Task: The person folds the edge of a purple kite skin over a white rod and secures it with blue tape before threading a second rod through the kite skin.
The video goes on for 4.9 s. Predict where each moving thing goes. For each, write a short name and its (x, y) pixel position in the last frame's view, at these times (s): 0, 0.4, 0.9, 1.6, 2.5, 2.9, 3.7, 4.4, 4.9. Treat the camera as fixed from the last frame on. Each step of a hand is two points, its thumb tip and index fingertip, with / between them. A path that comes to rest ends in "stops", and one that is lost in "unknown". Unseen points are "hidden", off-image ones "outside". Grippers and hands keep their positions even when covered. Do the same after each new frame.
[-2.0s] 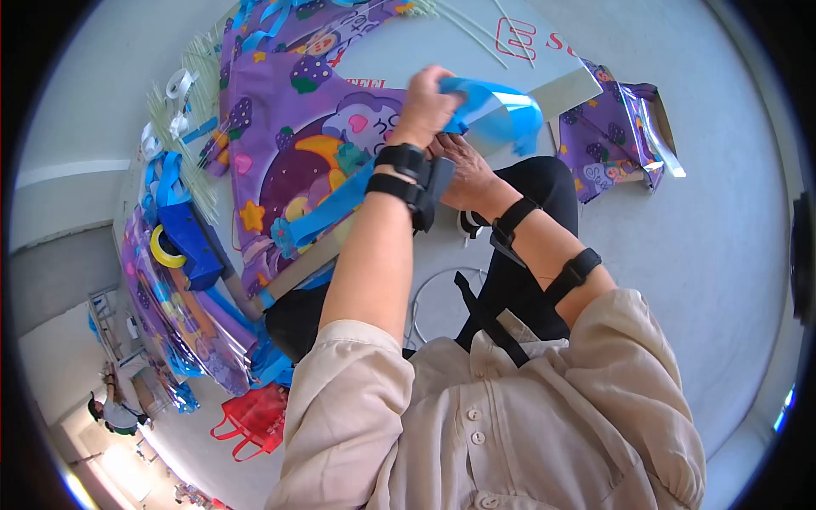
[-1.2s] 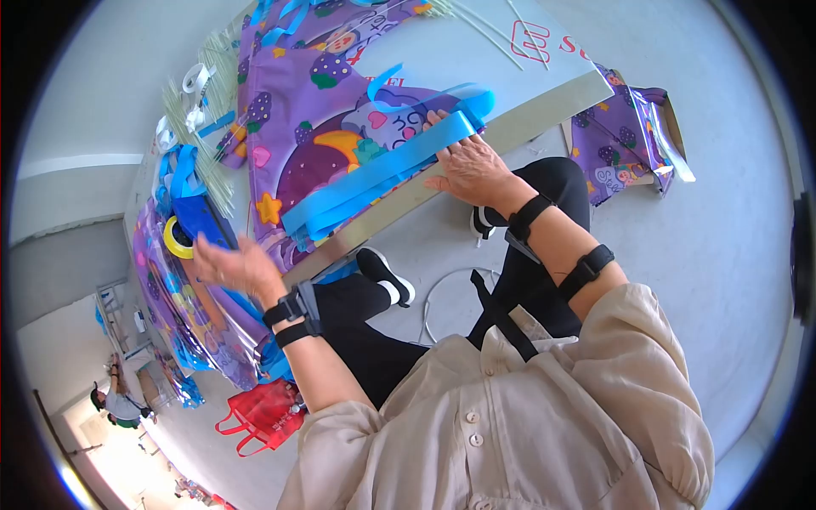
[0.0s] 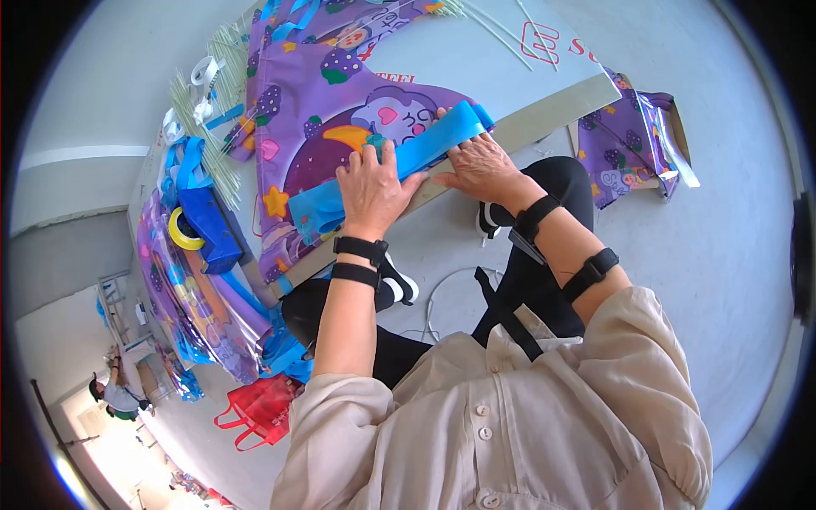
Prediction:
purple kite skin with blue tails: (334, 130) (334, 127) (330, 130) (328, 132) (330, 133) (325, 138) (319, 146) (315, 146) (311, 146)
left hand: (414, 174)/(388, 148) (419, 153)/(401, 143) (411, 150)/(400, 144) (412, 166)/(402, 163) (409, 164)/(397, 160) (408, 166)/(397, 162) (323, 206)/(314, 208) (345, 229)/(327, 208) (321, 222)/(317, 209)
right hand: (438, 179)/(438, 123) (444, 185)/(441, 135) (421, 180)/(407, 129) (476, 168)/(458, 141) (482, 132)/(449, 108) (437, 187)/(427, 133) (447, 159)/(428, 131) (460, 143)/(444, 120) (462, 129)/(453, 122)

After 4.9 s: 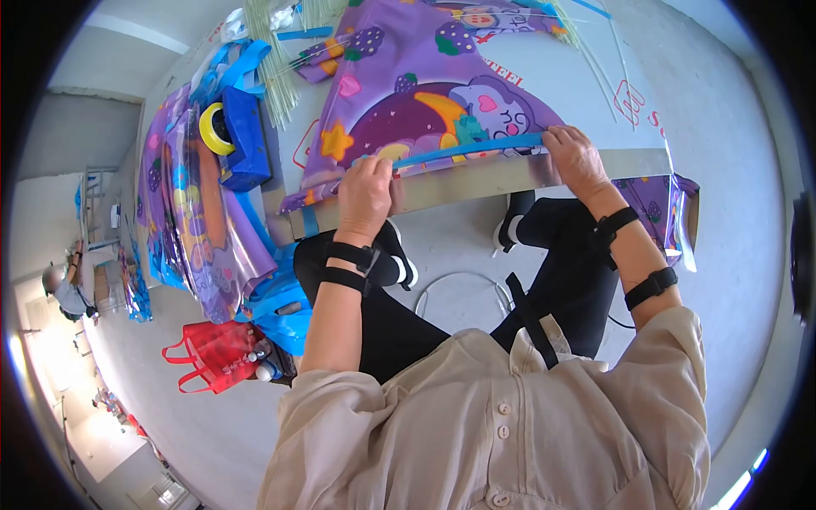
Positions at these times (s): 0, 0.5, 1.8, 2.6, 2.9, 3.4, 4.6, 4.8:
purple kite skin with blue tails: (411, 96) (411, 93) (401, 99) (392, 93) (394, 94) (396, 95) (391, 93) (387, 93)
thin white rod: hidden hidden hidden (265, 73) (262, 61) (288, 131) (393, 164) (385, 168)
left hand: (386, 174)/(387, 159) (379, 153)/(370, 153) (446, 181)/(440, 140) (278, 119)/(276, 120) (278, 117)/(279, 120) (300, 256)/(297, 251) (282, 215)/(281, 213) (261, 204)/(258, 202)
right hand: (554, 146)/(547, 136) (541, 120)/(545, 118) (488, 162)/(490, 120) (423, 206)/(411, 159) unknown

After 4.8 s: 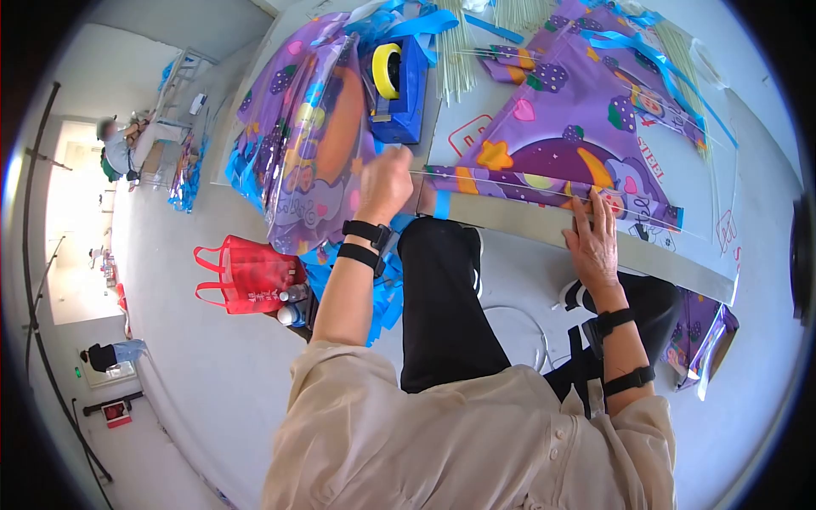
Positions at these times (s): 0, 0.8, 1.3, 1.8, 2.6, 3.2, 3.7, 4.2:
purple kite skin with blue tails: (567, 130) (570, 135) (585, 142) (594, 146) (593, 142) (608, 126) (654, 104) (618, 47)
thin white rod: (542, 194) (547, 193) (563, 194) (581, 197) (584, 199) (598, 173) (630, 128) (611, 63)
left hand: (405, 163)/(403, 159) (372, 121)/(363, 128) (551, 181)/(553, 183) (573, 190)/(575, 191) (570, 217)/(571, 180) (553, 165)/(550, 167) (587, 110)/(587, 106) (596, 54)/(595, 55)
right hand: (570, 232)/(578, 198) (571, 230)/(579, 197) (570, 232)/(583, 198) (581, 228)/(588, 197) (588, 229)/(592, 203) (629, 192)/(627, 179) (657, 122)/(639, 112) (657, 122)/(637, 114)

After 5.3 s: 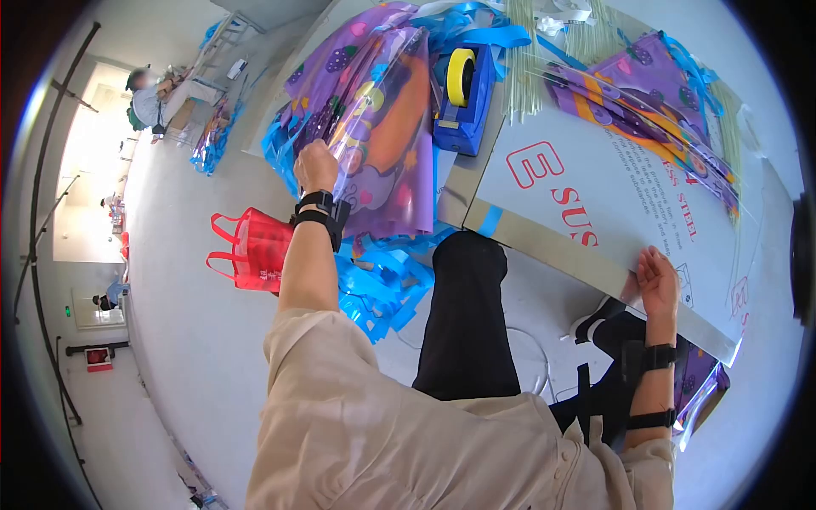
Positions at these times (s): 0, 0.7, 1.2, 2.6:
purple kite skin with blue tails: (376, 127) (469, 216) (608, 267) (778, 369)
left hand: (322, 152)/(323, 152) (530, 341)/(533, 344) (555, 337)/(566, 238) (638, 507)/outside
right hand: (658, 254)/(650, 248) (565, 187)/(545, 193) (648, 334)/(659, 324) unknown

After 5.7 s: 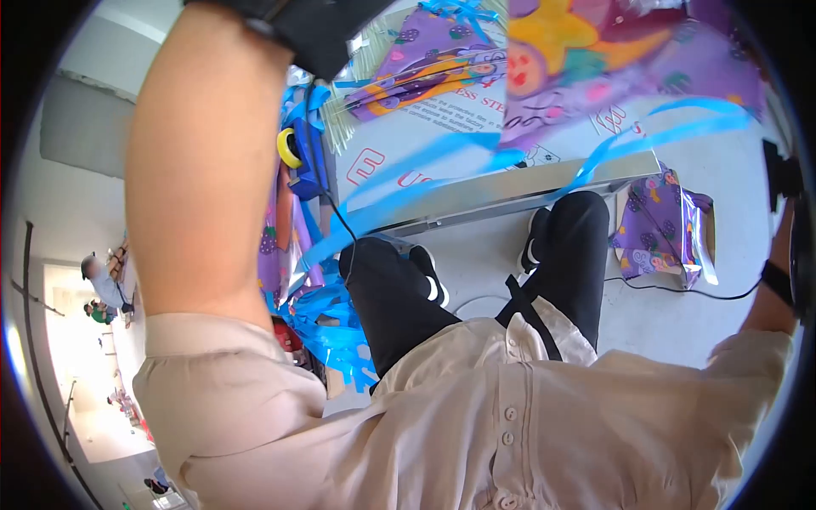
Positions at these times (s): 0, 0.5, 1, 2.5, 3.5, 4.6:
purple kite skin with blue tails: hidden hidden (465, 90) (423, 136) (445, 117) (444, 116)

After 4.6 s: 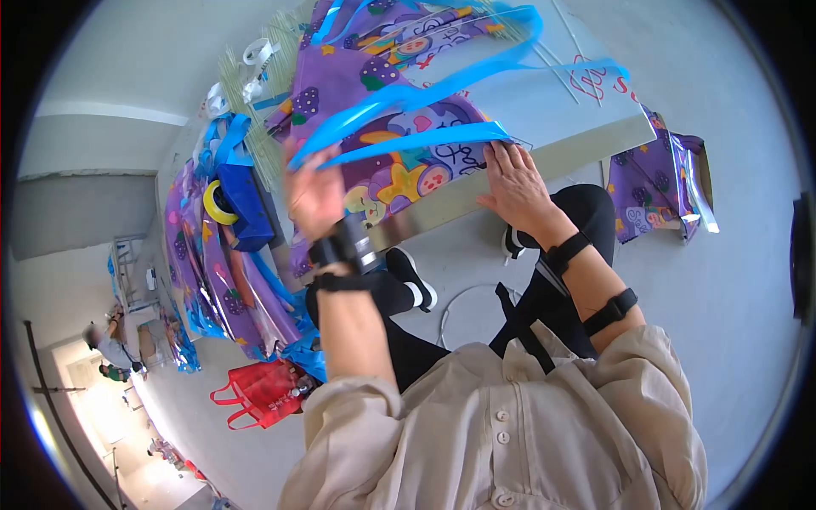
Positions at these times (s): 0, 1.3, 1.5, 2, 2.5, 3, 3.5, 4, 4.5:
purple kite skin with blue tails: (370, 134) (367, 131) (367, 129) (372, 134) (367, 133) (352, 139) (361, 140) (364, 148) (366, 145)
left hand: (310, 161)/(293, 139) (449, 136)/(436, 115) (471, 142)/(463, 128) (438, 178)/(430, 174) (444, 186)/(434, 179) (450, 192)/(439, 190) (439, 208)/(430, 201) (420, 257)/(408, 259) (429, 242)/(426, 237)
right hand: (481, 197)/(491, 147) (486, 190)/(491, 149) (488, 189)/(495, 151) (488, 189)/(496, 152) (483, 187)/(491, 150) (493, 142)/(473, 121) (508, 142)/(503, 133) stops

